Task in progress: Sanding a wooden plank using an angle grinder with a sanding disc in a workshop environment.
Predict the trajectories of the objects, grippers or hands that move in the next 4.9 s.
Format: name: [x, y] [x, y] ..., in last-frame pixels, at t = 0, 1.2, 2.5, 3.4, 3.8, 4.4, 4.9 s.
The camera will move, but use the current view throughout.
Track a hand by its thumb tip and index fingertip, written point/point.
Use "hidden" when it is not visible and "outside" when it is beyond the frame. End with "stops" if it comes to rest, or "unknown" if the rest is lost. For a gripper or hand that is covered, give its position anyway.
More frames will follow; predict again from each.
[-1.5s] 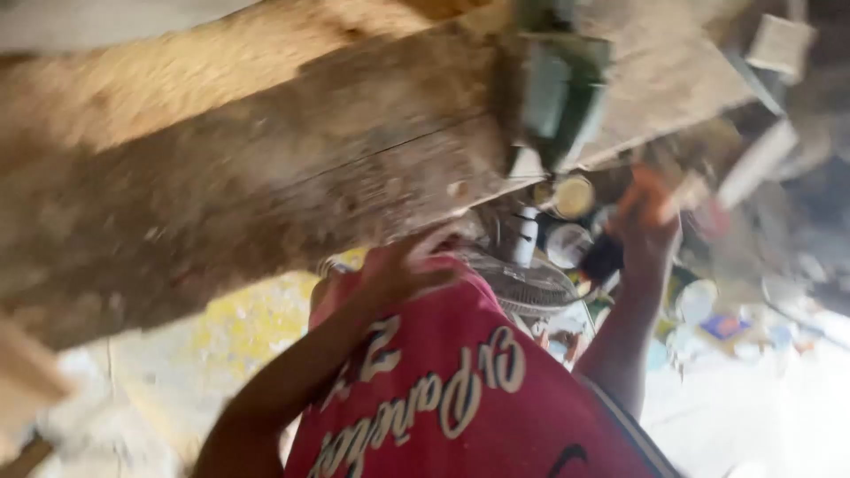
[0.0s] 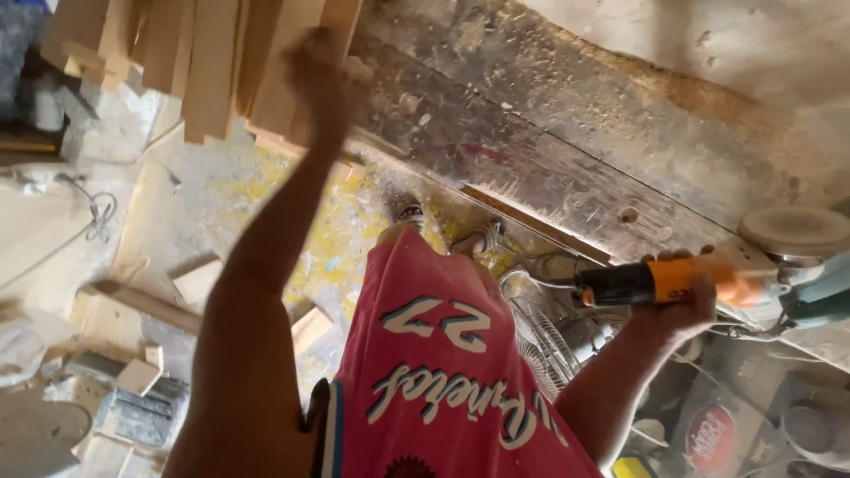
orange and black angle grinder: [691, 280] [589, 231] [625, 228] [562, 199] [710, 290] [601, 239] [702, 291]
light wooden plank: [329, 53] [640, 193] [661, 200] [665, 195] [685, 208] [672, 212] [668, 203]
left hand: [338, 61]/[329, 32] [493, 184]/[513, 148] [505, 177]/[524, 141] [501, 174]/[526, 106] [513, 178]/[540, 140] [513, 184]/[515, 171] [512, 181]/[520, 167]
right hand: [693, 272]/[702, 246] [562, 250]/[621, 218] [610, 250]/[608, 261] [542, 232]/[603, 189] [682, 302]/[754, 295] [590, 263]/[629, 229] [682, 301]/[753, 291]

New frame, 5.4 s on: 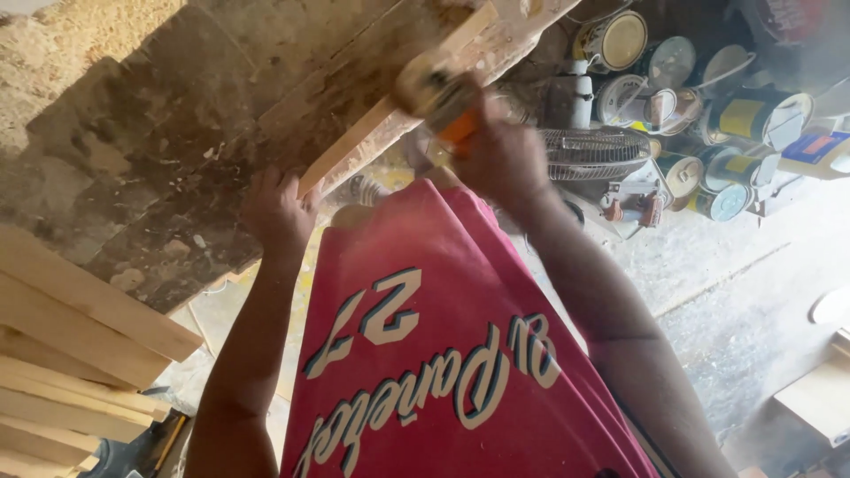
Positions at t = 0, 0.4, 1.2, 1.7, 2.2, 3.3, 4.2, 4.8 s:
orange and black angle grinder: [454, 119] [587, 78] [386, 139] [343, 160] outside [383, 172] [367, 134] [518, 92]
light wooden plank: [385, 109] [363, 87] [348, 100] [345, 94] [342, 91] [330, 117] [328, 115] [327, 124]
left hand: [313, 182]/[297, 189] [327, 189]/[270, 131] [291, 169]/[274, 167] [295, 166]/[272, 167] [309, 178]/[264, 158] [301, 177]/[286, 180] [298, 168]/[276, 189] [302, 203]/[268, 154]
right hand: [450, 154]/[466, 96] [567, 102]/[637, 25] [399, 168]/[393, 105] [370, 193]/[343, 119] [549, 44]/outside [390, 201]/[378, 124] [387, 154]/[369, 96] [504, 123]/[559, 23]

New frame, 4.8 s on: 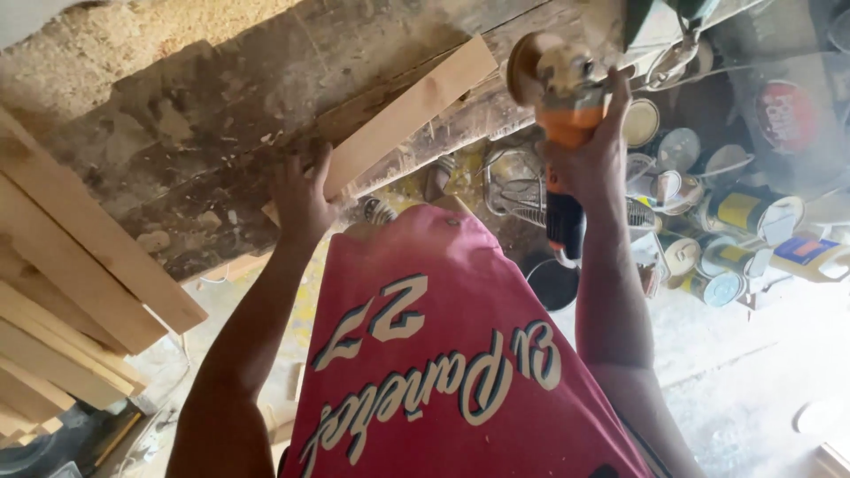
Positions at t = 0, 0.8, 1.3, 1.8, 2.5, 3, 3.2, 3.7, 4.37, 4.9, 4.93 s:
orange and black angle grinder: [568, 122] [474, 106] [410, 153] [563, 98] [416, 163] [391, 156] [380, 173] [388, 153] [559, 93] [522, 154] [526, 158]
light wooden plank: [382, 130] [349, 142] [369, 124] [356, 134] [361, 140] [363, 138] [367, 134] [351, 146] [326, 266] outside outside
left hand: [341, 197]/[326, 145] [326, 183]/[307, 181] [320, 180]/[306, 182] [302, 170]/[308, 148] [312, 211]/[280, 177] [312, 209]/[280, 180] [310, 211]/[280, 180] [309, 206]/[251, 167] [325, 341]/[306, 339] [391, 389]/[352, 413] [366, 380]/[332, 399]
right hand: [550, 149]/[615, 70] [469, 140]/[485, 69] [403, 184]/[415, 118] [547, 127]/[602, 46] [432, 196]/[421, 145] [406, 181]/[406, 158] [407, 203]/[401, 177] [400, 178]/[398, 147] [546, 111]/[576, 54] [516, 173]/[552, 103] [516, 179]/[554, 110]

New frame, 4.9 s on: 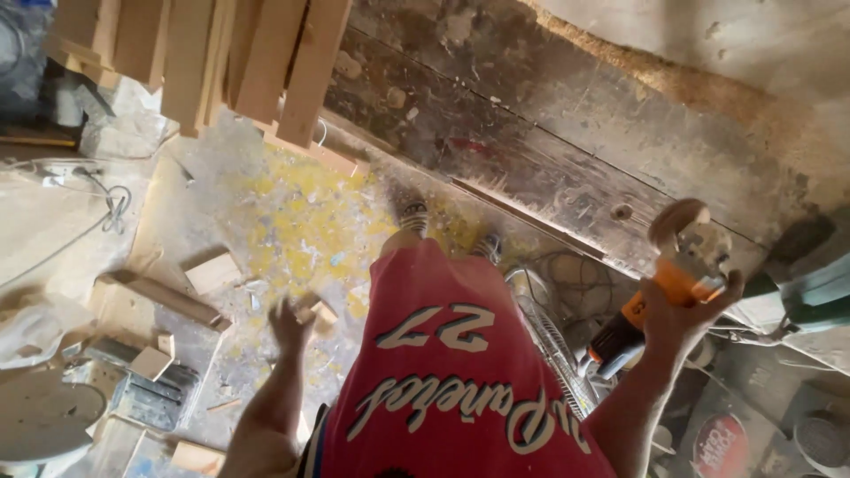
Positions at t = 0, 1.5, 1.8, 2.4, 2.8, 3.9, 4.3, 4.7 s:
orange and black angle grinder: [677, 281] [635, 234] [620, 233] [631, 237] [675, 291] [581, 230] [725, 327] [676, 308]
light wooden plank: [313, 69] [620, 178] [626, 175] [630, 180] [614, 181] [619, 197] [674, 173] [631, 176]
left hand: [327, 309]/[283, 294] [495, 167]/[513, 136] [493, 165]/[516, 131] [500, 168]/[518, 125] [491, 173]/[487, 142] [489, 170]/[488, 160] [509, 133]/[500, 77] [504, 170]/[534, 130]
right hand: [652, 287]/[736, 272] [606, 251]/[640, 242] [591, 246]/[653, 225] [604, 239]/[648, 248] [649, 301]/[723, 288] [557, 257]/[608, 229] [698, 335]/[808, 325] [643, 308]/[742, 306]

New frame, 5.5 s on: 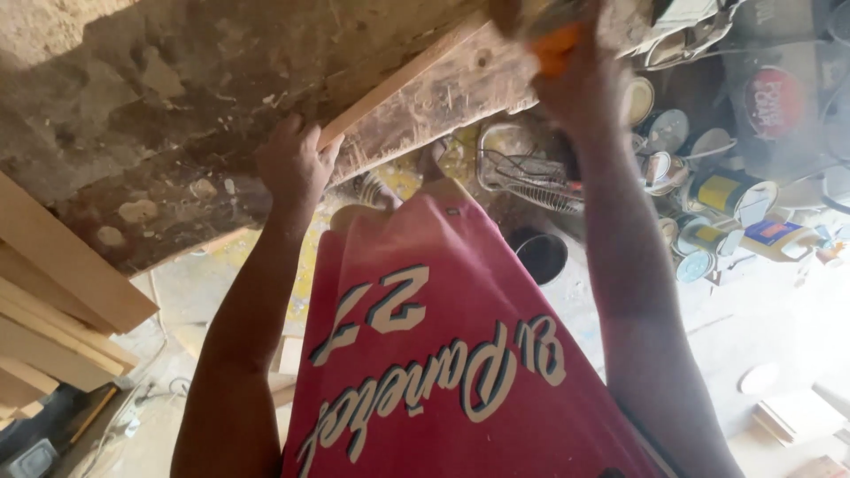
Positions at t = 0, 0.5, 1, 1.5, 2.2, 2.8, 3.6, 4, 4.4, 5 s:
orange and black angle grinder: [558, 40] [493, 79] [392, 125] [623, 27] [663, 190] [405, 145] [437, 118] [605, 68] [487, 137] [534, 29]
light wooden plank: [396, 85] [403, 77] [410, 70] [415, 60] [393, 22] [409, 75] [418, 69] [407, 68] [388, 88] [372, 96]
left hand: [337, 137]/[317, 133] [337, 134]/[316, 144] [332, 133]/[315, 139] [347, 136]/[311, 149] [299, 17]/[283, 15] [342, 139]/[318, 142] [347, 133]/[318, 147] [362, 161]/[316, 93] [322, 166]/[309, 153] [322, 151]/[296, 166]
right hand: [556, 77]/outside [509, 110]/[516, 40] [408, 163]/[392, 86] [611, 65]/outside [628, 201]/[737, 149] [419, 180]/[408, 104] [450, 143]/[448, 76] [586, 103]/[665, 11] [478, 167]/[506, 91] [539, 64]/outside

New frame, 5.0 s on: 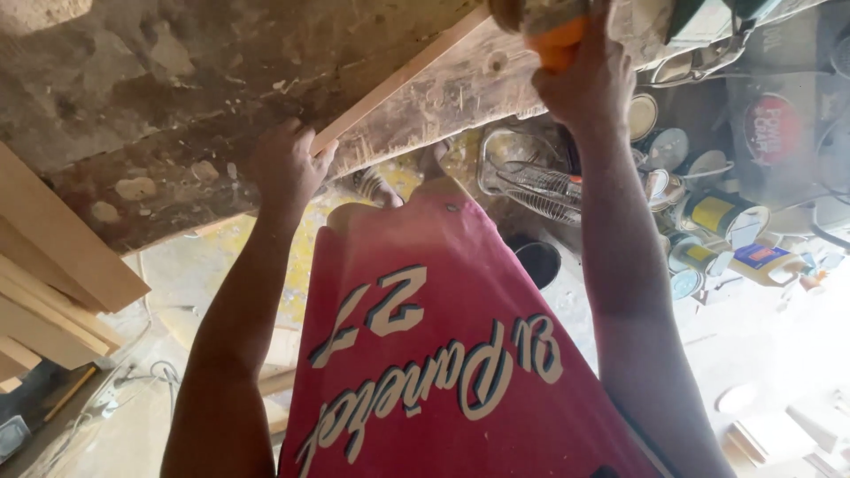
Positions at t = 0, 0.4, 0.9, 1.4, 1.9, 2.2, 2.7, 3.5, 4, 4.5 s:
orange and black angle grinder: [558, 37] [452, 106] [521, 113] [555, 72] [525, 93] [447, 122] [610, 77] [475, 138] [363, 107] [371, 126]
light wooden plank: [388, 90] [397, 82] [398, 108] [414, 102] [405, 110] [410, 103] [381, 143] [341, 175] [342, 184] [341, 183]
left hand: [333, 142]/[306, 156] [337, 142]/[315, 144] [358, 164]/[343, 130] [359, 161]/[336, 130] [363, 155]/[336, 130] [364, 154]/[336, 129] [348, 212]/[312, 193] [380, 266]/[339, 252] [369, 272]/[333, 254] [368, 270]/[337, 252]
right hand: [559, 73]/outside [461, 147]/[467, 78] [508, 148]/[535, 106] [553, 109]/[596, 23] [533, 125]/[550, 46] [458, 144]/[472, 111] [588, 101]/[614, 70] [480, 166]/[480, 82] [398, 122]/[336, 60] [403, 144]/[335, 90]

